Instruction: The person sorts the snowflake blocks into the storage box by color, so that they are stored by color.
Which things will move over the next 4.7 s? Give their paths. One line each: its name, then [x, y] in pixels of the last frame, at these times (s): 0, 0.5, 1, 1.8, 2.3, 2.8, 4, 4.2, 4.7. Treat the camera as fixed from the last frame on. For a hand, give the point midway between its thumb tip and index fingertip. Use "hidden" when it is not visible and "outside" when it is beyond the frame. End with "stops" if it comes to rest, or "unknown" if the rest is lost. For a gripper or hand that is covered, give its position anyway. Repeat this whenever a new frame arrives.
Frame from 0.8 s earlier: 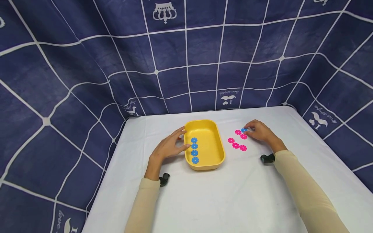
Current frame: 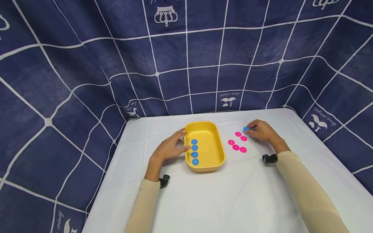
blue snowflake block: [246, 129] [248, 122] [247, 122] [228, 120] [214, 119] [201, 121] [193, 127] [194, 129] [193, 133]
right hand: [247, 130] [249, 123] [248, 123] [228, 121] [213, 120] [200, 123] [192, 128] [192, 130] [192, 134]

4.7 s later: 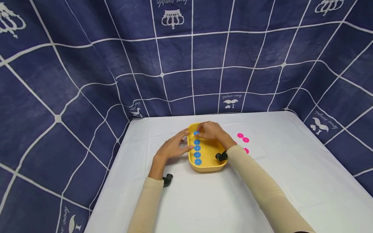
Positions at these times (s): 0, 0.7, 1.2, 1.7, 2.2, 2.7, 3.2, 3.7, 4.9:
right hand: [195, 134] [194, 136] [194, 137] [194, 137] [193, 136] [193, 129] [192, 124] [199, 123] [231, 122]

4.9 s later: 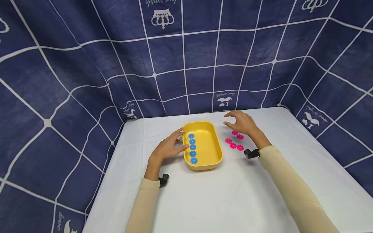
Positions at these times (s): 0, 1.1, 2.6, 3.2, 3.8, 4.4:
pink snowflake block: [235, 133] [235, 133] [235, 131] [235, 124] [230, 123] [223, 123]
right hand: [224, 120] [234, 127] [236, 132] [236, 125] [231, 124] [223, 123]

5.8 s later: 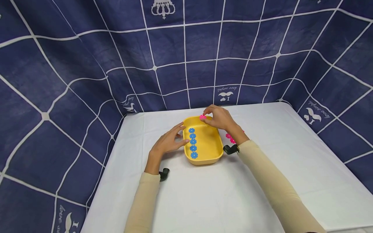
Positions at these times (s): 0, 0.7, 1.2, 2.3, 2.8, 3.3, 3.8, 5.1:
pink snowflake block: [203, 117] [197, 119] [197, 123] [198, 129] stops
right hand: [201, 117] [196, 120] [196, 123] [197, 130] [196, 130] [194, 127] [194, 123] [196, 118]

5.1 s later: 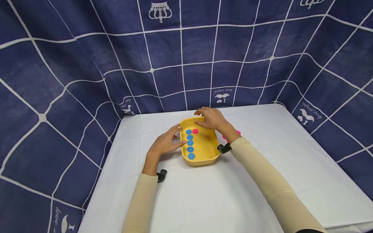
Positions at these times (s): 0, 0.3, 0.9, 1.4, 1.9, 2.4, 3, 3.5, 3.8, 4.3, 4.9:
right hand: [193, 119] [196, 119] [210, 119] [223, 120] [231, 119] [236, 121] [234, 133] [230, 142] stops

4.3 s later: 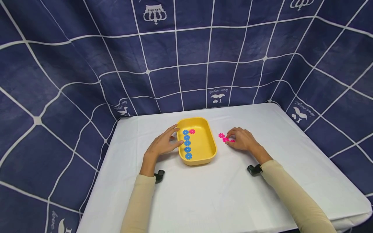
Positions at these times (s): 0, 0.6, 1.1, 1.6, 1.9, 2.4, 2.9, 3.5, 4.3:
pink snowflake block: [226, 140] [226, 139] [226, 134] [226, 129] [227, 128] [221, 126] [209, 124] [195, 126] [189, 125]
right hand: [226, 141] [226, 141] [227, 136] [227, 130] [227, 129] [221, 127] [208, 125] [194, 127] [188, 126]

